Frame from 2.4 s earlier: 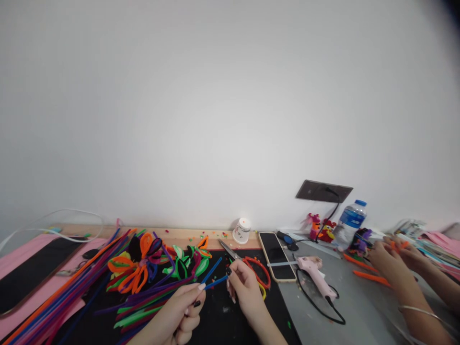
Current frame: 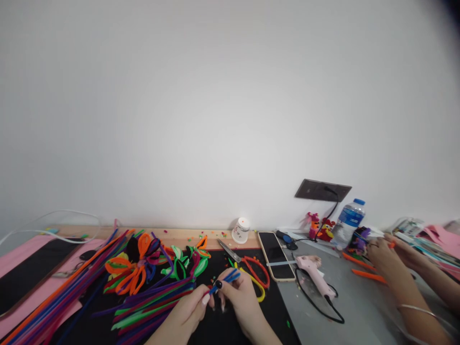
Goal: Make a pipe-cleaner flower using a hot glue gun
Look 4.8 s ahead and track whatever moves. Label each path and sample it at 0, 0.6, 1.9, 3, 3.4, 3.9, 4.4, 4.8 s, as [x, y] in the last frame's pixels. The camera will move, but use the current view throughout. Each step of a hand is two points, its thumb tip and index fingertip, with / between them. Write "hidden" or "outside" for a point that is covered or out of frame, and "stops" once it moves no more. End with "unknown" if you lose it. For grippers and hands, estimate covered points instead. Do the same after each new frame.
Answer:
blue and magenta pipe-cleaner bunch: [220, 284] [220, 286] [221, 287] [215, 286] [214, 291] [216, 293] [215, 298] [214, 290]
right hand: [216, 280]/[218, 286] [215, 285]/[218, 289] [216, 283]/[220, 287] [215, 285]/[214, 292] [216, 290]/[211, 292] [211, 295]/[208, 299] [207, 303]/[204, 304] [214, 294]/[218, 285]

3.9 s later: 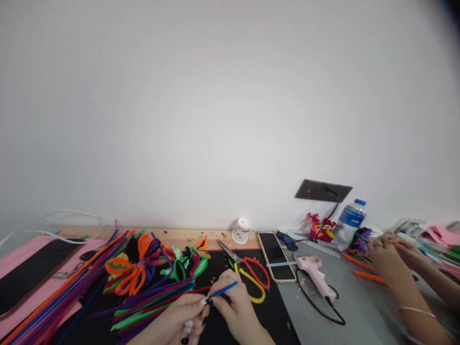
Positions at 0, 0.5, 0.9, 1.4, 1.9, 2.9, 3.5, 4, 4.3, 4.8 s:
blue and magenta pipe-cleaner bunch: [215, 294] [214, 299] [213, 290] [217, 304] [218, 297] [218, 290] [219, 304] [218, 298] stops
left hand: [208, 296]/[202, 316] [209, 305]/[200, 323] [207, 299]/[198, 319] [210, 312]/[196, 325] [208, 307]/[199, 323] [215, 303]/[209, 328] [213, 315]/[204, 334] [211, 310]/[199, 328] [211, 302]/[200, 321] [219, 304]/[211, 334]
right hand: [211, 296]/[208, 300] [207, 304]/[204, 305] [214, 295]/[217, 286] [206, 311]/[211, 313] [209, 299]/[211, 316] [209, 290]/[217, 312] [211, 317]/[214, 305] [207, 306]/[217, 310] [211, 299]/[215, 313] [210, 299]/[223, 307]

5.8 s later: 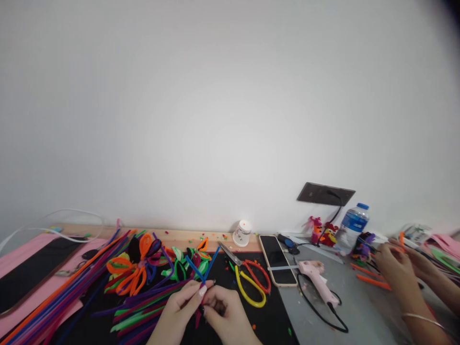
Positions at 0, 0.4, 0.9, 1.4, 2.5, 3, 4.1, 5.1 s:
blue and magenta pipe-cleaner bunch: [203, 282] [199, 282] [196, 287] [205, 293] [207, 311] [203, 303] [198, 285] [200, 290]
left hand: [207, 289]/[213, 289] [205, 285]/[209, 280] [202, 284]/[204, 278] [198, 298]/[211, 281] [216, 298]/[203, 317] [208, 287]/[197, 308] [197, 277]/[188, 301] [202, 281]/[190, 304]
right hand: [204, 311]/[205, 313] [215, 283]/[216, 294] [213, 283]/[216, 297] [224, 275]/[224, 286] [222, 277]/[221, 275] [219, 279]/[229, 299] [213, 305]/[214, 316] [222, 281]/[225, 296]

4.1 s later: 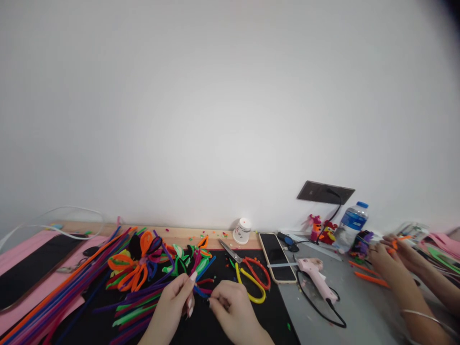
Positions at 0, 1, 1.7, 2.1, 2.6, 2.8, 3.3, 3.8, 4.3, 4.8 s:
blue and magenta pipe-cleaner bunch: [198, 282] [201, 287] [202, 285] [201, 283] [206, 284] [211, 288] [215, 294] [214, 292] [214, 306] [211, 292]
left hand: [198, 274]/[189, 298] [203, 277]/[191, 300] [202, 276]/[192, 299] [199, 275]/[191, 295] [207, 279]/[200, 299] [213, 288]/[206, 307] [214, 303]/[212, 328] [214, 301]/[212, 324] [216, 306]/[208, 338] [207, 289]/[208, 308]
right hand: [213, 301]/[215, 312] [222, 277]/[226, 292] [225, 269]/[226, 283] [209, 297]/[216, 285] [217, 281]/[218, 280] [221, 277]/[220, 280] [212, 287]/[215, 302] [213, 288]/[218, 299] [213, 290]/[218, 297] [219, 279]/[222, 288]

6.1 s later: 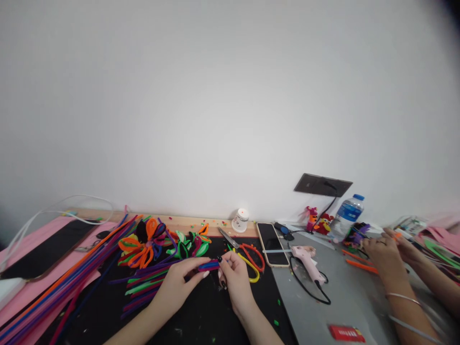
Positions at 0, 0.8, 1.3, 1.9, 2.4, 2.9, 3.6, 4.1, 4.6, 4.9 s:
blue and magenta pipe-cleaner bunch: [208, 266] [208, 273] [202, 290] [205, 282] [203, 289] [201, 296] [204, 292] [203, 291] [201, 294] [199, 296]
left hand: [207, 271]/[212, 262] [207, 274]/[207, 289] [211, 283]/[204, 304] [206, 281]/[202, 303] [203, 284]/[201, 302] [214, 279]/[208, 302] [208, 295]/[192, 314] [213, 278]/[207, 300] [199, 282]/[207, 289] [200, 282]/[205, 294]
right hand: [219, 257]/[222, 265] [211, 268]/[213, 273] [207, 277]/[211, 280] [210, 271]/[213, 290] [213, 275]/[217, 286] [212, 270]/[217, 285] [208, 283]/[215, 298] [215, 265]/[220, 282] [214, 272]/[219, 284] [213, 273]/[218, 282]

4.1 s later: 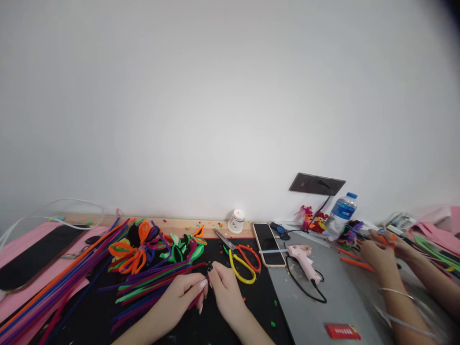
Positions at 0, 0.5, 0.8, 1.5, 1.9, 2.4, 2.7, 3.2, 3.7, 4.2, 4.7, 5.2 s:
blue and magenta pipe-cleaner bunch: [198, 295] [195, 299] [193, 301] [189, 306] [190, 304] [197, 300] [201, 298] [194, 296] [192, 280] [191, 278] [184, 268] [184, 259]
scissors with red and yellow handles: [236, 252] [236, 252] [236, 252] [236, 252] [236, 252] [236, 252] [236, 252] [236, 252] [236, 251] [234, 249] [227, 256] [213, 271]
left hand: [208, 281]/[202, 304] [194, 286]/[202, 293] [195, 286]/[200, 298] [205, 287]/[200, 306] [206, 283]/[201, 302] [197, 289]/[201, 301] [209, 285]/[202, 311] [206, 279]/[204, 298] [199, 263]/[205, 275] [199, 262]/[199, 274] [190, 255]/[190, 265] [185, 257]/[188, 261]
right hand: [210, 267]/[215, 285] [209, 275]/[214, 287] [209, 275]/[213, 285] [204, 278]/[210, 291] [206, 273]/[210, 290] [207, 274]/[215, 287] [205, 274]/[211, 293] [210, 266]/[214, 284] [247, 265]/[241, 249] [246, 266]/[240, 255] [227, 261]/[236, 265] [212, 283]/[218, 274]

